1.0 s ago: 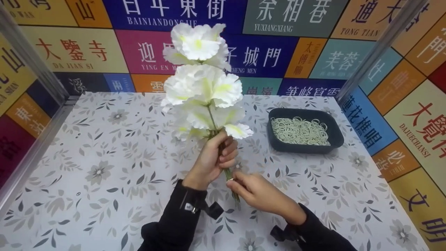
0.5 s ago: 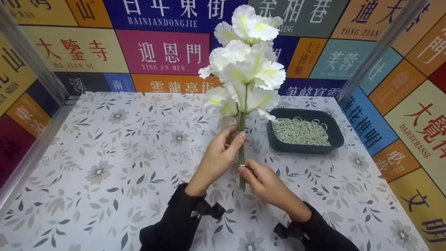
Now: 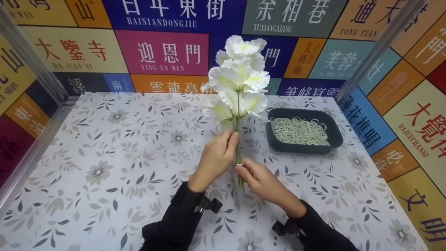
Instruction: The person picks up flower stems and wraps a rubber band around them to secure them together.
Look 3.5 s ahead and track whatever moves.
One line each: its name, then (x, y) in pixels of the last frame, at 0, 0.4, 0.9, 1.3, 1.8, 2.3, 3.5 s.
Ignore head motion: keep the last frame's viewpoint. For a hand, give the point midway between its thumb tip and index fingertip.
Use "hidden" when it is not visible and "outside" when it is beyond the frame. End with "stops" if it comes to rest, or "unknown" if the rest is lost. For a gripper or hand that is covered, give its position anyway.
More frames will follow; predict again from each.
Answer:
bunch of white flowers: (238, 103) (237, 114) (238, 119) (235, 127) (235, 129) (235, 132) (236, 133)
left hand: (241, 135) (238, 141) (239, 145) (238, 149) (239, 151) (238, 155) (240, 156)
right hand: (241, 168) (241, 171) (240, 172) (240, 174) (240, 178) (241, 181) (244, 183)

